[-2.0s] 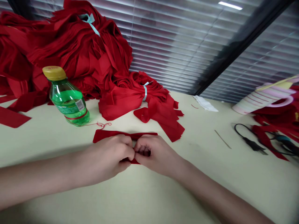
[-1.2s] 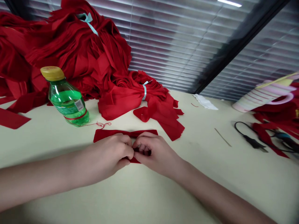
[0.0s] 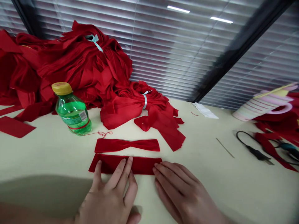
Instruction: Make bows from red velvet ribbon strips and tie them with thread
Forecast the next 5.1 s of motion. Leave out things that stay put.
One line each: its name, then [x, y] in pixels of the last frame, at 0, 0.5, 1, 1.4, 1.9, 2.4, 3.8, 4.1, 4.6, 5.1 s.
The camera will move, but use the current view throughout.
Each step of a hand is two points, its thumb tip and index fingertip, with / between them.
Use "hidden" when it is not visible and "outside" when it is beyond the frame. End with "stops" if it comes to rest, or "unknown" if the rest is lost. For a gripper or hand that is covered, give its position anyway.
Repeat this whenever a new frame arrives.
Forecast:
red velvet ribbon strip: [126, 165] [127, 160] stops
left hand: [139, 208]/[134, 177] [143, 202]/[137, 172] [144, 205]/[137, 169] [143, 203]/[136, 168] [141, 201]/[135, 167] [141, 203]/[135, 169] [142, 201]/[134, 167] [142, 201]/[135, 167] [143, 210]/[134, 170] [142, 208]/[135, 170]
right hand: [162, 183]/[152, 175] [159, 179]/[152, 165] [160, 179]/[152, 165] [159, 179]/[152, 166] [159, 179]/[151, 166] [156, 177]/[150, 165] [148, 180]/[141, 166] [147, 181]/[140, 166] [153, 176]/[150, 167] [165, 164]/[158, 164]

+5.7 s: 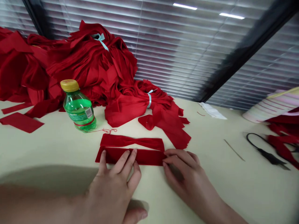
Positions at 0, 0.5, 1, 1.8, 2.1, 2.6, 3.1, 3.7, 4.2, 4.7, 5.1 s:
red velvet ribbon strip: [131, 156] [131, 156] [132, 156] [137, 156] [137, 156] [137, 156] [138, 156] [138, 156] [137, 156] [139, 156] [141, 156]
left hand: [146, 204]/[140, 167] [146, 205]/[140, 168] [145, 203]/[140, 162] [127, 158]/[137, 157] [129, 159]/[137, 156] [131, 159]/[137, 157] [132, 159]/[138, 158] [130, 159]/[137, 160] [125, 165]/[135, 166] [136, 157]/[134, 165] [126, 160]/[137, 165]
right hand: [168, 163]/[165, 165] [167, 157]/[165, 158] [168, 159]/[161, 157] [168, 159]/[161, 158] [169, 159]/[161, 158] [169, 159]/[162, 158] [169, 160]/[162, 159] [168, 161]/[162, 161] [168, 160]/[162, 161] [169, 158]/[166, 161] [170, 156]/[165, 159]

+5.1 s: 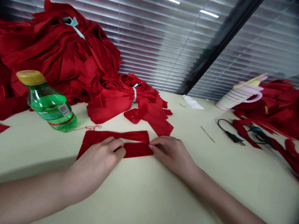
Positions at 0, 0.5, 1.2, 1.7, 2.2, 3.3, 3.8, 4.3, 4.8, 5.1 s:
red velvet ribbon strip: [125, 150] [126, 151] [123, 152] [119, 153] stops
left hand: [111, 156]/[122, 159] [110, 155]/[121, 158] [121, 152]/[119, 163] [118, 151]/[119, 160] [115, 146]/[116, 157] [115, 148]/[114, 155] [116, 148]/[118, 154] [116, 148]/[117, 153] [111, 150]/[116, 155] [115, 151]/[119, 155]
right hand: [153, 147]/[149, 149] [152, 150]/[149, 150] [147, 146]/[144, 147] [124, 151]/[119, 158] [123, 152]/[118, 157] [123, 152]/[119, 157] [124, 151]/[121, 157] [125, 150]/[123, 155] stops

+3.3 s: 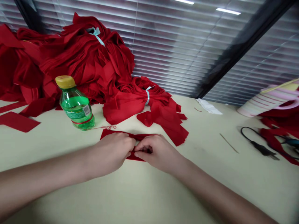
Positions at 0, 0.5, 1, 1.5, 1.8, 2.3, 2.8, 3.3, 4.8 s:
red velvet ribbon strip: [132, 155] [132, 155] [132, 155] [133, 156] [133, 155] [135, 155] [138, 155] [140, 155] [137, 154]
right hand: [138, 154]/[134, 158] [139, 153]/[136, 158] [139, 152]/[138, 157] [140, 154]/[136, 158] [141, 153]/[139, 159] [141, 153]/[140, 161] [153, 157]/[154, 159] [157, 159]/[151, 158] [144, 155]/[140, 158]

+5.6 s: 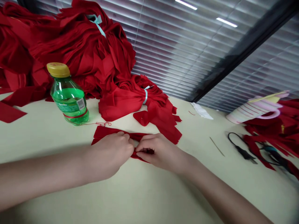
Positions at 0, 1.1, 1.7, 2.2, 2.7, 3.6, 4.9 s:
red velvet ribbon strip: [134, 154] [126, 152] [122, 151] [118, 150] [118, 150] [120, 153] [123, 153]
left hand: [115, 153]/[123, 158] [124, 147]/[127, 149] [116, 148]/[117, 155] [96, 150]/[96, 153] [100, 144]/[101, 137] [102, 144]/[108, 143] unknown
right hand: [141, 153]/[137, 157] [127, 150]/[125, 152] [132, 151]/[132, 158] [132, 151]/[131, 157] [133, 152]/[131, 158] stops

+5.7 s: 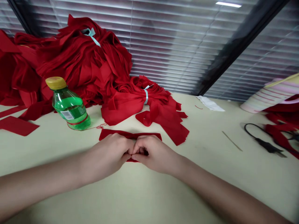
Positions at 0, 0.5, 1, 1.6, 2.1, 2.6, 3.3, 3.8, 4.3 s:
red velvet ribbon strip: [131, 159] [133, 167] [134, 168] [134, 168] [133, 170] [131, 167] [130, 168] [134, 169] [134, 164]
left hand: [131, 152]/[130, 160] [127, 162]/[129, 172] [128, 161]/[131, 169] [124, 164]/[125, 174] [125, 161]/[127, 165] [126, 163]/[125, 162] [125, 163]/[123, 166] [127, 165]/[126, 176] [128, 168]/[127, 177]
right hand: [136, 155]/[135, 160] [138, 163]/[136, 167] [140, 159]/[138, 165] [142, 161]/[139, 160] [138, 170]/[137, 172] [140, 180]/[136, 183] [138, 166]/[136, 173] [136, 167]/[137, 175] [144, 168]/[143, 178]

